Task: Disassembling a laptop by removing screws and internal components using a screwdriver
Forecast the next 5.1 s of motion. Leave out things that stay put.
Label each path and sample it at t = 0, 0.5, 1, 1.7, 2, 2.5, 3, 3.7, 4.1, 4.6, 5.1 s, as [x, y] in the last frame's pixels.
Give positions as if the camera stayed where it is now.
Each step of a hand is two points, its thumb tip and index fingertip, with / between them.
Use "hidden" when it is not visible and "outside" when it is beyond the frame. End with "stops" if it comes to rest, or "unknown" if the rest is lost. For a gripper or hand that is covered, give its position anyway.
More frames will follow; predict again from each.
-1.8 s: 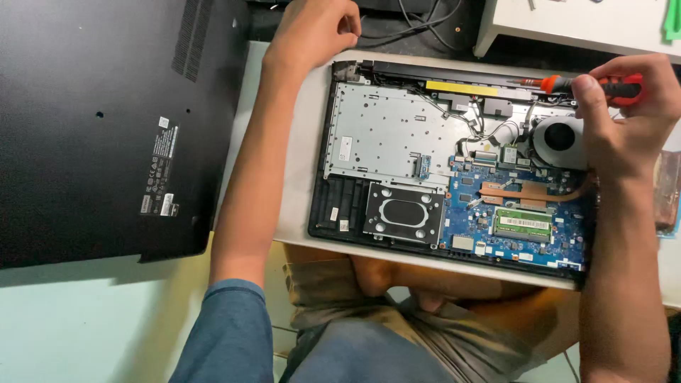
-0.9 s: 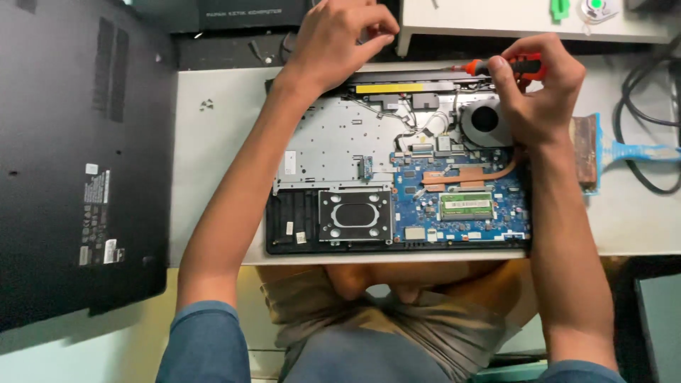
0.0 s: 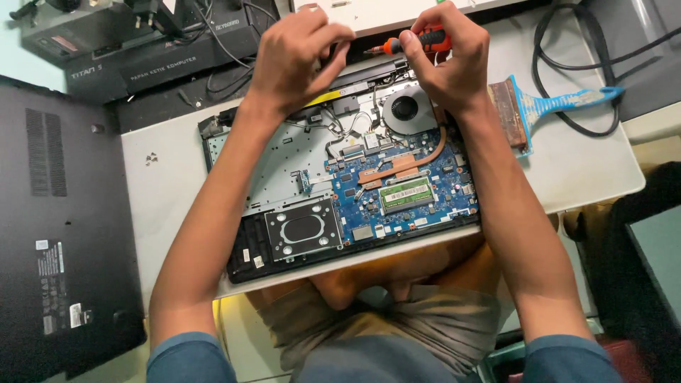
orange and black screwdriver: [410, 44] [413, 56] [392, 66] [369, 90] [371, 102] stops
left hand: [348, 43]/[346, 41] [354, 113]/[353, 104] [357, 121]/[359, 108] [342, 149]/[336, 146] [340, 149]/[332, 146] [338, 150]/[328, 150] [340, 152]/[330, 148] [356, 178]/[364, 144] [362, 178]/[362, 141] stops
right hand: [404, 33]/[417, 32] [402, 34]/[432, 48] [398, 36]/[407, 44] [383, 88]/[370, 86] [387, 96]/[374, 93] [422, 31]/[419, 47] [540, 125]/[521, 84] [402, 108]/[402, 83] [385, 123]/[390, 122] [382, 125]/[390, 128] [382, 123]/[392, 127]

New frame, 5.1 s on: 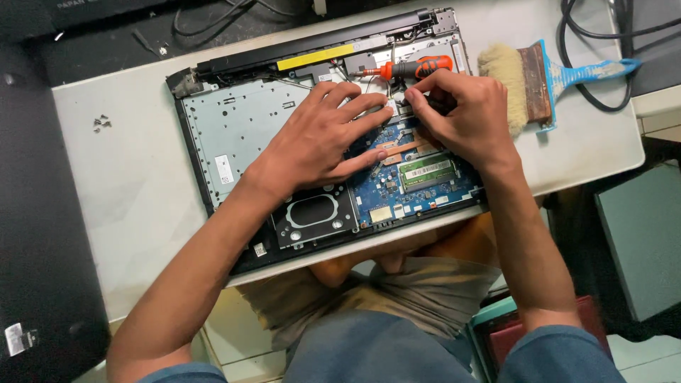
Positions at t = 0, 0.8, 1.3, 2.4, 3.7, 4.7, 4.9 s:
left hand: [389, 152]/[390, 112] [387, 151]/[389, 112] [389, 151]/[389, 113] [383, 135]/[382, 94] [383, 129]/[383, 85] stops
right hand: [409, 91]/[418, 96] [405, 95]/[419, 100] [406, 92]/[419, 99] [430, 77]/[431, 90] [410, 95]/[419, 95] stops

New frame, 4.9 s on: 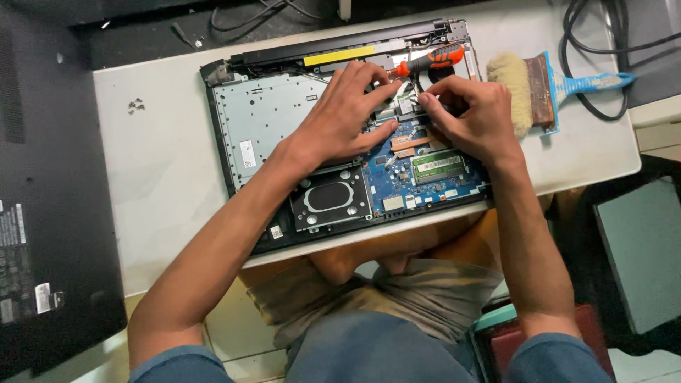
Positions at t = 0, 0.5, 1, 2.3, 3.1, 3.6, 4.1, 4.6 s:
left hand: [396, 124]/[399, 87] [395, 125]/[399, 86] [395, 124]/[400, 85] [393, 123]/[398, 90] [371, 85]/[361, 84] [376, 109]/[374, 96] [341, 86]/[362, 85] [351, 90]/[360, 78]
right hand: [421, 97]/[428, 100] [421, 100]/[427, 99] [421, 94]/[428, 96] outside unknown

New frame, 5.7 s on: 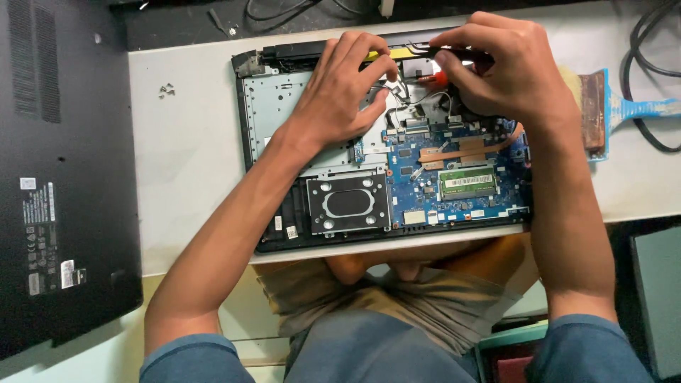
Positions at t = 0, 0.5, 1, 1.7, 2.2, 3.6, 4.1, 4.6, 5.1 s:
black curved tweezers: [460, 51] [458, 74] [430, 73] [445, 70] [434, 72] [428, 79] [504, 22] [520, 10] [520, 12]
thin black and white antenna wires: [400, 93] [403, 91] [403, 90] [402, 90] [402, 90] [399, 90] [424, 97] [421, 100] [422, 58]
left hand: [383, 92]/[388, 78] [390, 87]/[393, 80] [391, 87]/[394, 76] [387, 89]/[394, 80] [387, 88]/[397, 77] [384, 90]/[396, 70] [395, 108]/[417, 94] [387, 104]/[412, 105] [425, 77]/[406, 74]
right hand: [440, 54]/[434, 44] [426, 86]/[437, 79] [429, 81]/[426, 78] [428, 82]/[429, 75] [434, 76]/[432, 79] [428, 77]/[444, 79] [486, 16]/[490, 16] [496, 3]/[502, 6] [496, 5]/[501, 6]

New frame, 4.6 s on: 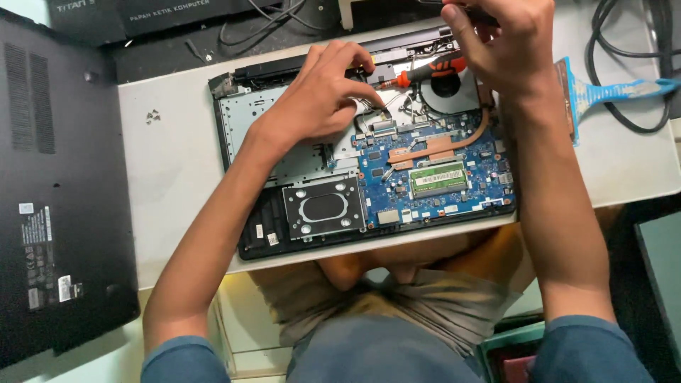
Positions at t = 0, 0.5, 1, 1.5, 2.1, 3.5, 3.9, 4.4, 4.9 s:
black curved tweezers: [468, 10] [470, 11] [467, 15] [461, 19] [449, 28] [439, 33] stops
thin black and white antenna wires: [387, 102] [384, 63] [355, 79] [360, 93] [366, 95] [365, 95] [362, 97] [370, 100] [361, 98]
left hand: [356, 109]/[380, 108] [390, 80]/[371, 80] [365, 54]/[348, 59] [347, 95]/[345, 84] [356, 100]/[358, 88] [357, 90]/[365, 87] [345, 93]/[349, 83] [358, 90]/[352, 81] [345, 96]/[351, 95]
right hand: [445, 5]/[451, 7] [446, 8]/[452, 8] [444, 11]/[450, 10] [441, 15]/[444, 17] [429, 25]/[434, 23] [423, 31]/[424, 25] [423, 34]/[427, 27] [420, 34]/[423, 31] [422, 33]/[425, 25]

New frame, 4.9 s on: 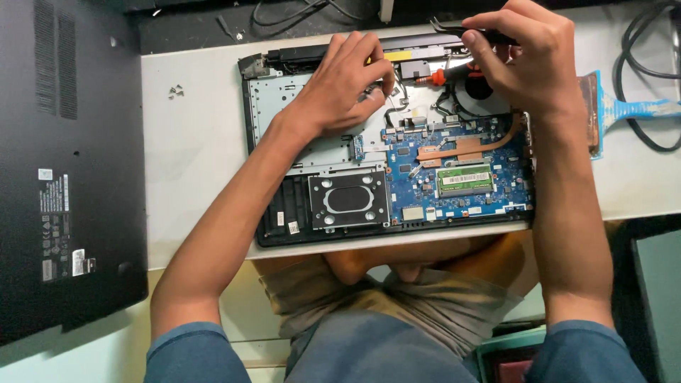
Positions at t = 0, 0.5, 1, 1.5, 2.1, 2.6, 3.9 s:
black curved tweezers: [484, 34] [485, 32] [482, 32] [408, 102] [390, 101] [390, 105] hidden
thin black and white antenna wires: [395, 91] [379, 90] [381, 90] [378, 90] [373, 90] [376, 92] [364, 100]
left hand: [379, 89]/[385, 88] [353, 81]/[366, 76] [362, 79]/[359, 74] [363, 81]/[363, 76] [363, 77]/[361, 77] [366, 77]/[362, 77] [345, 102]/[349, 96]
right hand: [464, 32]/[468, 24] [466, 28]/[469, 24] [465, 29]/[466, 25] [393, 100]/[396, 98] [385, 101]/[389, 109] [383, 105]/[387, 113] outside

